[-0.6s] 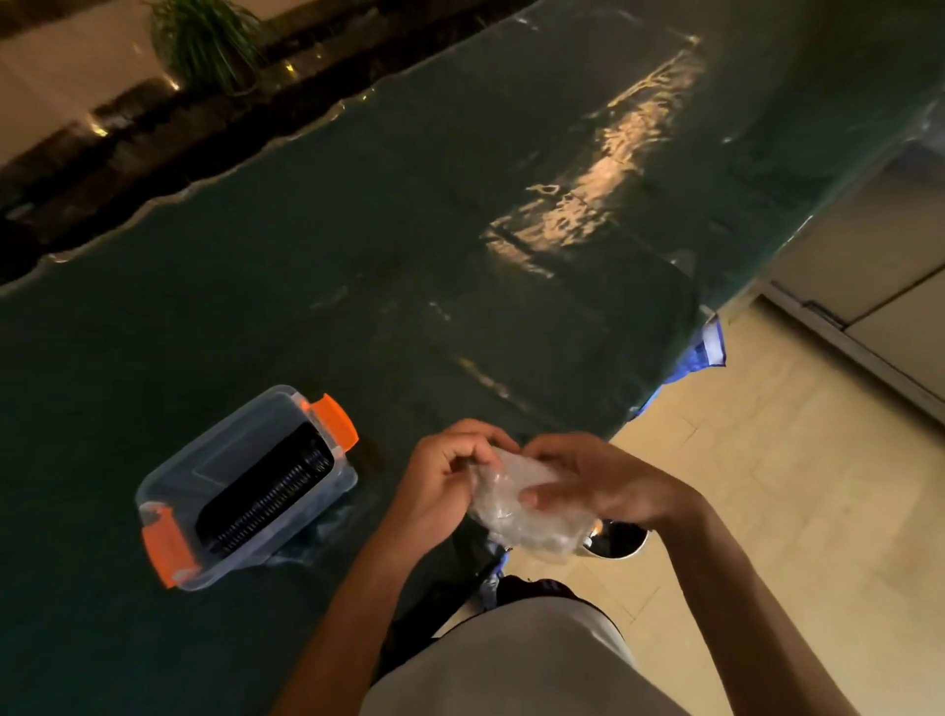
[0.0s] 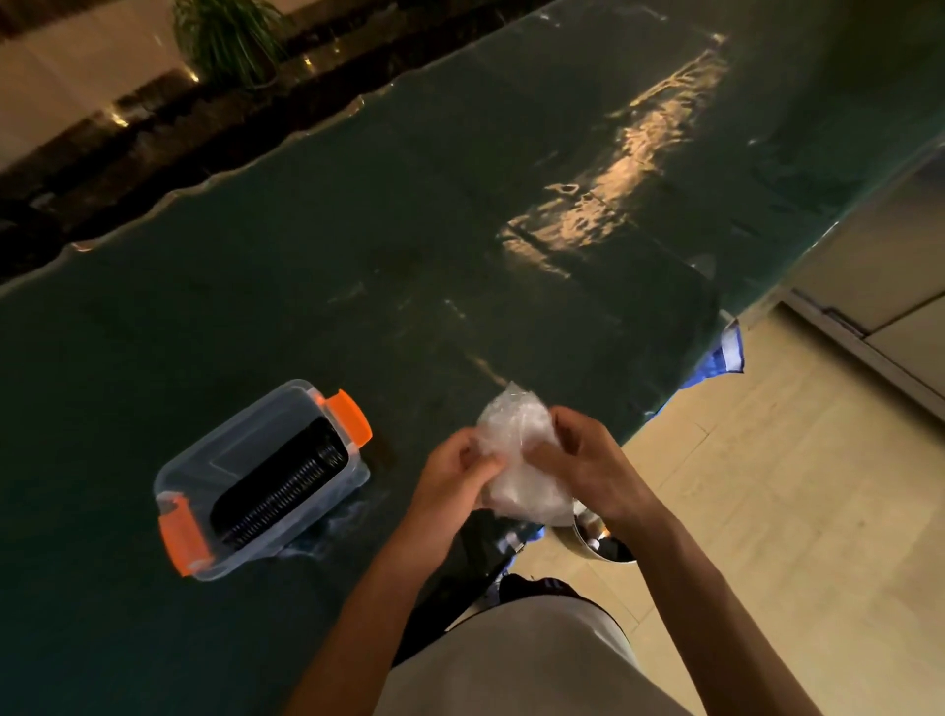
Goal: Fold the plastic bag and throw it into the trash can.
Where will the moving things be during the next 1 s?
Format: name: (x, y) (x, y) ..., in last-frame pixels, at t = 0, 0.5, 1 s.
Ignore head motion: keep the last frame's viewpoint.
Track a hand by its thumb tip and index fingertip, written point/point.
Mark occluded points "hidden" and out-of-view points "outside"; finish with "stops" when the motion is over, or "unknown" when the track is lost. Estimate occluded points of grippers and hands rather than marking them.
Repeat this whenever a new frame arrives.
clear plastic bag: (520, 455) (552, 471) (650, 510)
left hand: (504, 460)/(509, 439) (513, 470)/(529, 469) (613, 519)/(630, 507)
right hand: (522, 445)/(521, 440) (582, 429)/(558, 449) (655, 528)/(658, 513)

